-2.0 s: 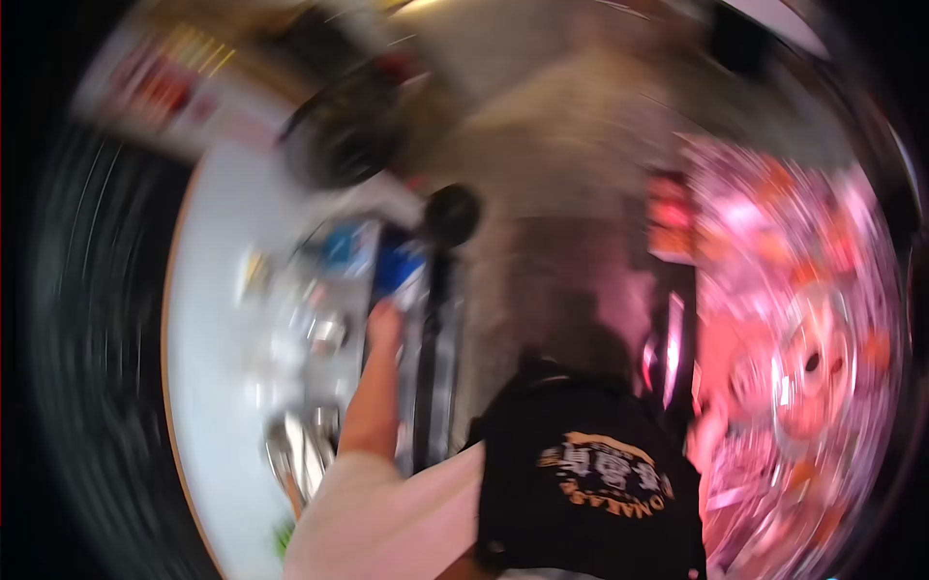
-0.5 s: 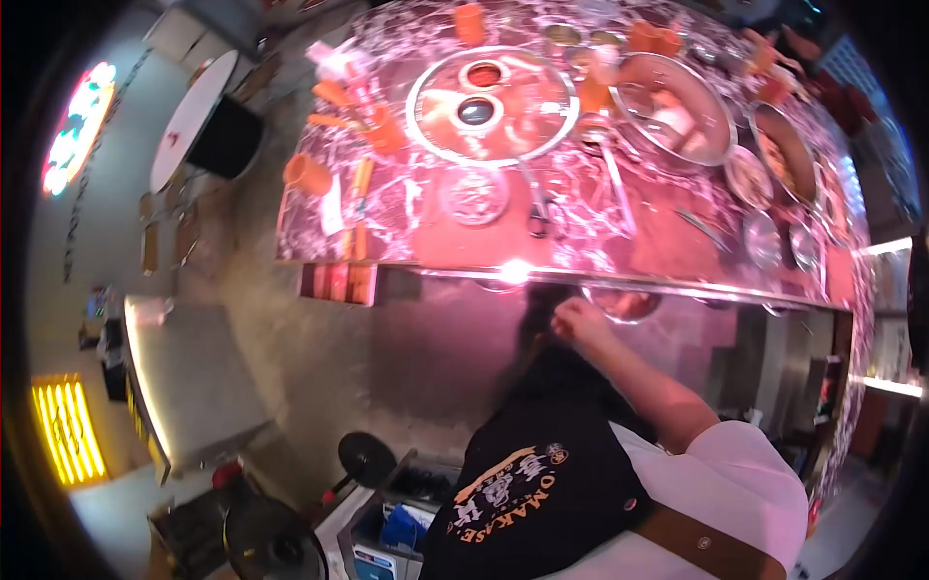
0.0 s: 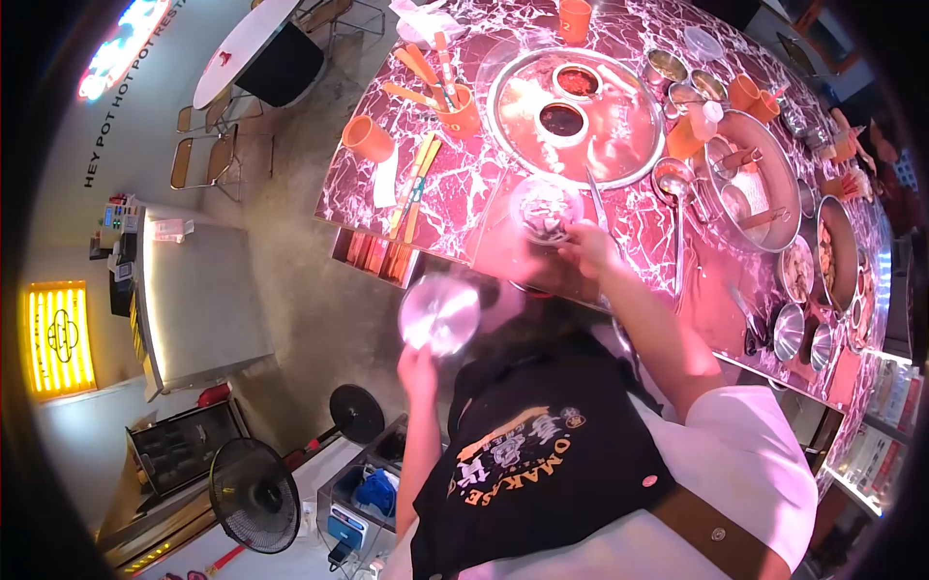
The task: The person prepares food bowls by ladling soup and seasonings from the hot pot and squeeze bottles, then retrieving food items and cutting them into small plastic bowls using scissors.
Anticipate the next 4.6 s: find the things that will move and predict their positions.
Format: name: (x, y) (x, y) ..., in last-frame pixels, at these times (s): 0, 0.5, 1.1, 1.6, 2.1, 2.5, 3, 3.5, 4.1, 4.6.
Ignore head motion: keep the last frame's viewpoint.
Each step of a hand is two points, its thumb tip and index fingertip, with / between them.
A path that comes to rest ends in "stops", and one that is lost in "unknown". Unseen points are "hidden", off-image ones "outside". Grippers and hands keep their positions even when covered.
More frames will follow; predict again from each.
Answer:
small steel bowl: (440, 315) (568, 204) (619, 237) (659, 241) stops
clear plastic bowl: (546, 209) (590, 185) (725, 274) (710, 308) (552, 217) stops
left hand: (426, 342)/(431, 344) (553, 210)/(547, 218) (586, 236)/(582, 240) (631, 251)/(631, 260) (469, 230)/(472, 235) (482, 224)/(482, 223) (504, 241)/(501, 239) (509, 247)/(503, 239) (508, 247)/(500, 239) (518, 242)/(507, 235)
right hand: (567, 224)/(567, 223) (593, 225)/(605, 225) (711, 311)/(713, 314) (706, 343)/(707, 339) (578, 235)/(579, 240) (583, 310)/(577, 312) (594, 263)/(609, 264) (749, 160)/(750, 164) (736, 177)/(745, 178) (733, 177)/(740, 181)

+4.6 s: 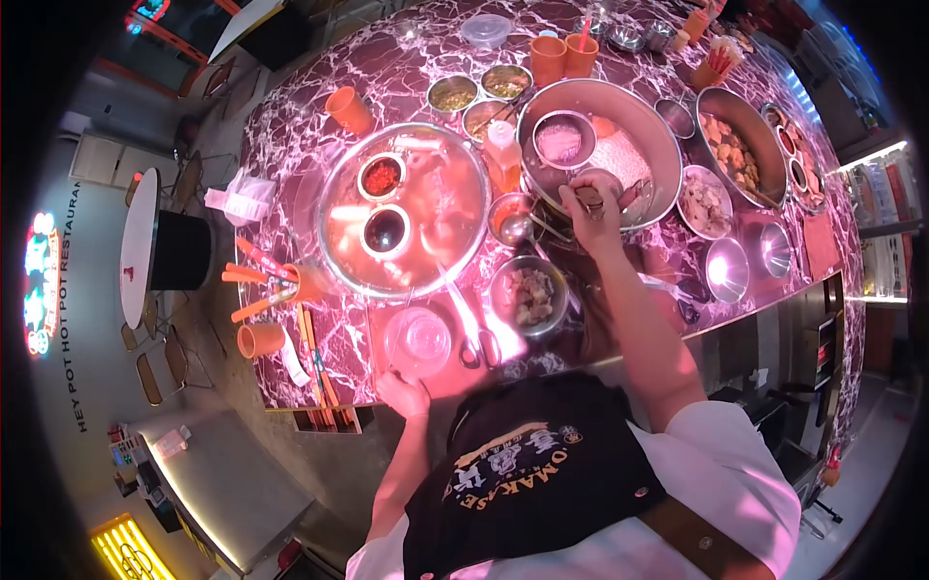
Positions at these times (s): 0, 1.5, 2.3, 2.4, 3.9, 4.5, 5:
strainer basket with wooden handle: (563, 141) (598, 136) (523, 117) (462, 146) (404, 208) (591, 120) (553, 158)
left hand: (407, 370)/(396, 370) (390, 353)/(391, 365) (383, 365)/(391, 371) (374, 370)/(382, 374) (351, 406)/(358, 409) (358, 397)/(365, 401) (356, 415)/(364, 418)
right hand: (560, 192)/(571, 189) (590, 211)/(586, 202) (521, 298)/(538, 244) (480, 305)/(492, 257) (451, 306)/(447, 269) (586, 219)/(584, 196) (564, 135)/(548, 152)

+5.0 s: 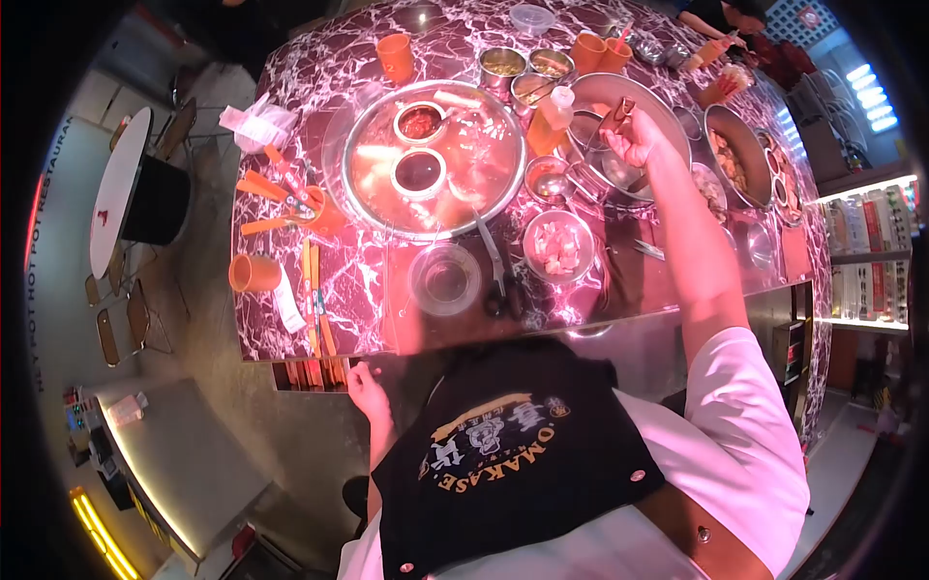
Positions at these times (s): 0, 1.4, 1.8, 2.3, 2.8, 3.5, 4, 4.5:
black-handled scissors: (498, 280) (505, 268) (734, 172) (691, 139) (660, 120) (650, 103) (637, 114) (639, 104)
left hand: (361, 364)/(369, 368) (414, 342)/(413, 344) (423, 338)/(425, 341) (439, 443)/(442, 446) (449, 411)/(451, 414) (468, 445)/(471, 449) (440, 400)/(443, 403) (451, 420)/(452, 423)
right hand: (616, 109)/(602, 120) (511, 301)/(521, 283) (739, 212)/(741, 185) (650, 126)/(644, 120) (671, 138)/(665, 120) (652, 114)/(644, 103) (648, 133)/(634, 117) (651, 128)/(645, 125)

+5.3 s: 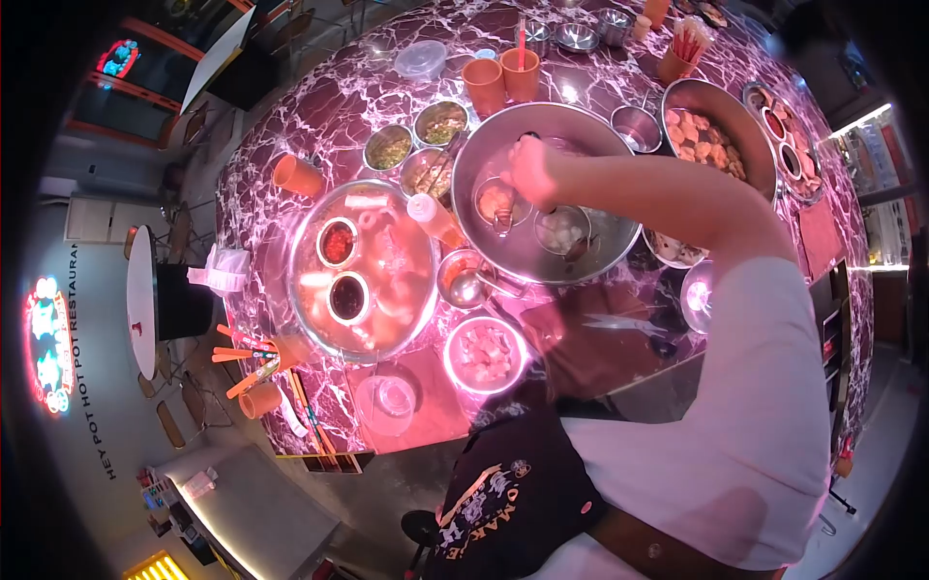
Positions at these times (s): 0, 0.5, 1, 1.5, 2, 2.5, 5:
black-handled scissors: (525, 141) (529, 181) (533, 177) (521, 178) (510, 179) (533, 183) (442, 379)
steel ladle: (478, 297) (478, 297) (478, 297) (478, 297) (478, 297) (478, 297) (504, 321)
left hand: (443, 487)/(448, 489) (447, 489)/(452, 489) (467, 495)/(472, 496) (469, 497)/(472, 495) (466, 496)/(469, 496) (477, 496)/(480, 495) unknown
right hand: (545, 190)/(521, 176) (551, 190)/(539, 168) (552, 182)/(540, 168) (534, 199)/(510, 183) (525, 196)/(502, 183) (540, 190)/(512, 170) (544, 351)/(547, 344)

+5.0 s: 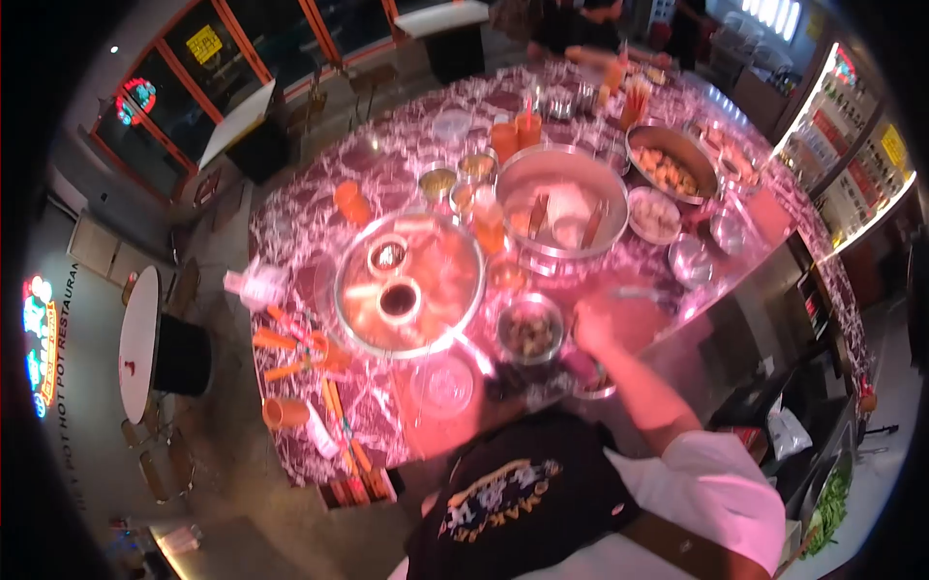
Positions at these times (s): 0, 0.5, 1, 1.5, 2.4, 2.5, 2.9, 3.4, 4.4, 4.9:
small steel bowl: (528, 331) (528, 331) (528, 331) (528, 331) (531, 329) (529, 329) (514, 336) (448, 291) (427, 218) (418, 265)
steel ladle: (543, 293) (546, 191) (545, 198) (529, 207) (558, 194) stops
metal seasoning spoon: (475, 189) (475, 189) (475, 189) (475, 189) (475, 189) (475, 189) (480, 182) (499, 189) (449, 180) (475, 190)
right hand: (578, 317)/(579, 313) (600, 275)/(601, 270) (586, 175)/(582, 175) (568, 190)/(563, 192) (624, 310)/(621, 311) (629, 304)/(624, 304) (489, 165)/(485, 154) (500, 169)/(493, 165) (460, 163)/(455, 161) (491, 176)/(479, 167)

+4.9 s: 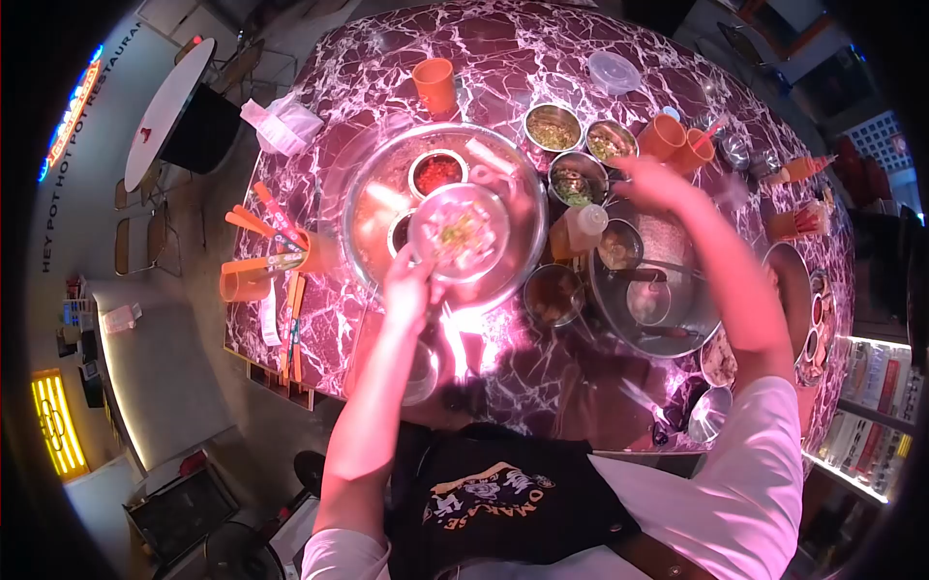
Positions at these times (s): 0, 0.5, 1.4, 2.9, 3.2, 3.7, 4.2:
small steel bowl: (459, 232) (308, 369) (334, 330) stops
squeeze bottle of orange oil: (578, 232) (574, 233) (382, 366) (583, 227) stops
left hand: (429, 258)/(428, 241) (305, 397)/(299, 384) (282, 423)/(289, 421) (317, 407)/(321, 405) (288, 404)/(292, 400) (288, 413)/(292, 411) unknown
right hand: (620, 188)/(615, 164) (558, 241)/(614, 230) (346, 384)/(367, 361) (475, 267)/(480, 258) (466, 169)/(475, 166) (482, 173)/(485, 175) unknown

